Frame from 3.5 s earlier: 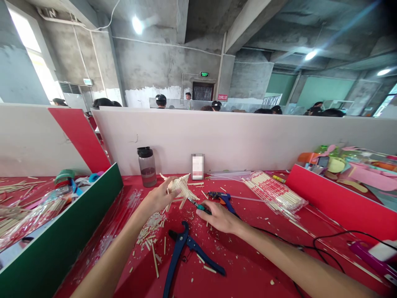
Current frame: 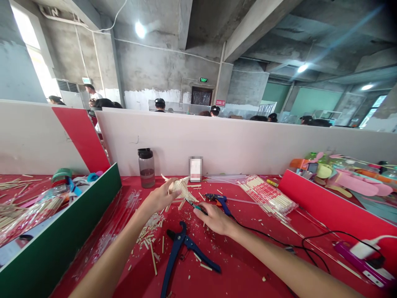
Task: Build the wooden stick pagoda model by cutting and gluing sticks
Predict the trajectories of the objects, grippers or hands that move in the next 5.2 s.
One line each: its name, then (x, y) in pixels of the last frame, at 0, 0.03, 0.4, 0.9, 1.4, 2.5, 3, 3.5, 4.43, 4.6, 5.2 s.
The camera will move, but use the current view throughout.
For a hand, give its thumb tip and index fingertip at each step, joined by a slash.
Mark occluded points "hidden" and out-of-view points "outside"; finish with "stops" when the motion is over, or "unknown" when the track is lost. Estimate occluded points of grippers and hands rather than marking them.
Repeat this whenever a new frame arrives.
wooden stick pagoda piece: (181, 188) (181, 188) (181, 189) (181, 189) (180, 188) (186, 191) (187, 183) (189, 186) (187, 184) (186, 183) (187, 191)
green-handled cutting pliers: (198, 207) (198, 207) (198, 207) (199, 208) (200, 218) (203, 223) (207, 217) (209, 219) (215, 217) (223, 216) (223, 212)
left hand: (192, 187)/(188, 177) (192, 188)/(188, 177) (192, 188)/(189, 178) (193, 189)/(191, 178) (189, 187)/(188, 174) (193, 190)/(198, 176) (195, 186)/(195, 172) (198, 188)/(197, 173) (197, 186)/(196, 172) (196, 186)/(195, 172) (196, 196)/(185, 168)
right hand: (206, 205)/(205, 206) (206, 205)/(205, 206) (206, 204)/(207, 210) (207, 205)/(211, 215) (208, 218)/(212, 217) (214, 210)/(211, 218) (218, 205)/(214, 215) (221, 206)/(214, 215) (223, 207)/(219, 211) (229, 200)/(225, 205) (233, 194)/(229, 203)

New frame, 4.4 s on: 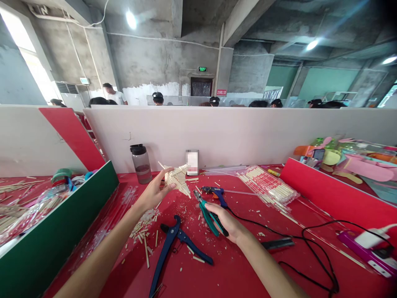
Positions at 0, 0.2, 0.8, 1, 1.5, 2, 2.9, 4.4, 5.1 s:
wooden stick pagoda piece: (178, 179) (177, 178) (179, 186) (179, 187) (175, 185) (175, 187) (177, 187) (175, 181) (176, 181)
green-handled cutting pliers: (207, 211) (214, 210) (215, 205) (213, 200) (219, 195) (204, 203) (197, 208) (198, 214) (199, 213)
left hand: (188, 181)/(187, 167) (187, 181)/(186, 167) (188, 191)/(177, 163) (188, 192)/(178, 166) (186, 189)/(184, 176) (186, 192)/(186, 178) (188, 189)/(189, 176) (187, 183)/(185, 171) (189, 182)/(186, 171)
right hand: (214, 201)/(211, 205) (221, 193)/(218, 198) (226, 187)/(222, 196) (222, 193)/(222, 196) (234, 186)/(231, 196) (212, 201)/(210, 207) (208, 201)/(201, 208) (208, 210)/(203, 214) (209, 211)/(205, 214)

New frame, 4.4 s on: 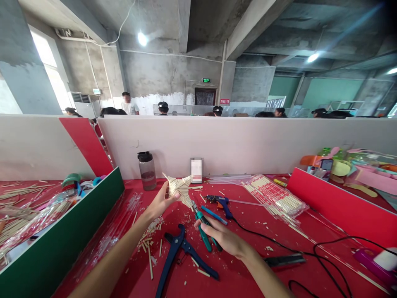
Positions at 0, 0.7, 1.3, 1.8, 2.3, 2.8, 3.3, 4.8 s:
right hand: (213, 219)/(208, 223) (215, 220)/(211, 224) (215, 221)/(213, 217) (216, 219)/(212, 214) (216, 219)/(212, 215) (215, 221)/(212, 212) (214, 213)/(216, 226) (215, 206)/(213, 221)

